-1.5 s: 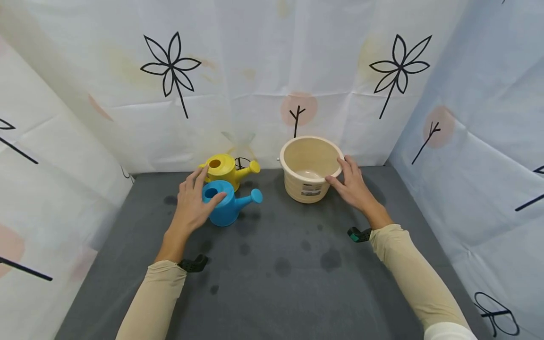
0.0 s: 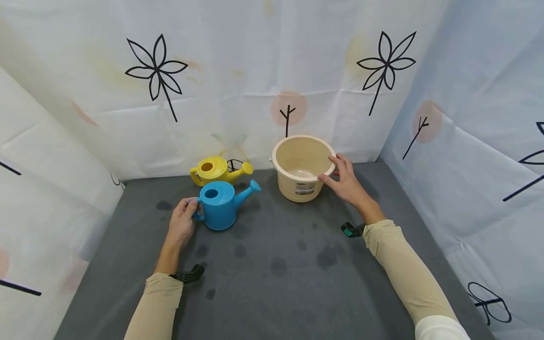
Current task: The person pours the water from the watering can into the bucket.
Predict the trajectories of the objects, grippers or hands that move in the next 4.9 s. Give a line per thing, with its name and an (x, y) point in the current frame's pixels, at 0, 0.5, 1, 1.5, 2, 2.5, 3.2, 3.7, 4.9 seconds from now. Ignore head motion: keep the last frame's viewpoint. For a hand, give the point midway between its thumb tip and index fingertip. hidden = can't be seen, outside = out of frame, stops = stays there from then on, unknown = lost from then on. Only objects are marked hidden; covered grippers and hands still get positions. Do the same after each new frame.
blue watering can: (218, 206) (220, 208) (225, 192) (238, 181) (248, 168) (254, 163) (255, 160) (255, 158) (257, 156)
left hand: (195, 200) (198, 198) (199, 182) (214, 168) (226, 154) (236, 147) (242, 138) (243, 133) (247, 130)

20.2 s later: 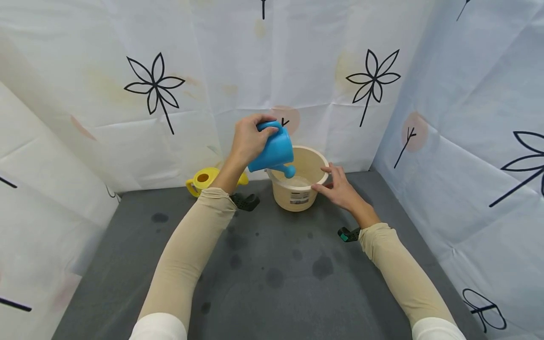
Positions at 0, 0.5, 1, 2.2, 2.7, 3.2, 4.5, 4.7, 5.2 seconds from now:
blue watering can: (269, 148) (274, 146) (277, 146) (278, 148) (279, 147) (278, 146) (263, 160) (257, 164) (239, 179)
left hand: (275, 122) (284, 121) (289, 123) (291, 126) (292, 126) (292, 126) (248, 137) (240, 142) (213, 163)

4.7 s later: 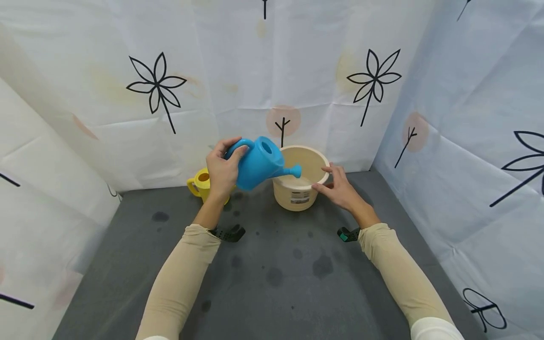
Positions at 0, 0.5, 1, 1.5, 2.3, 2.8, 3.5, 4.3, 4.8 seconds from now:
blue watering can: (258, 163) (240, 178) (229, 202) (222, 215) (216, 220) stops
left hand: (241, 141) (214, 162) (202, 189) (196, 206) (189, 214) (186, 216) (185, 186) (188, 184) (189, 194)

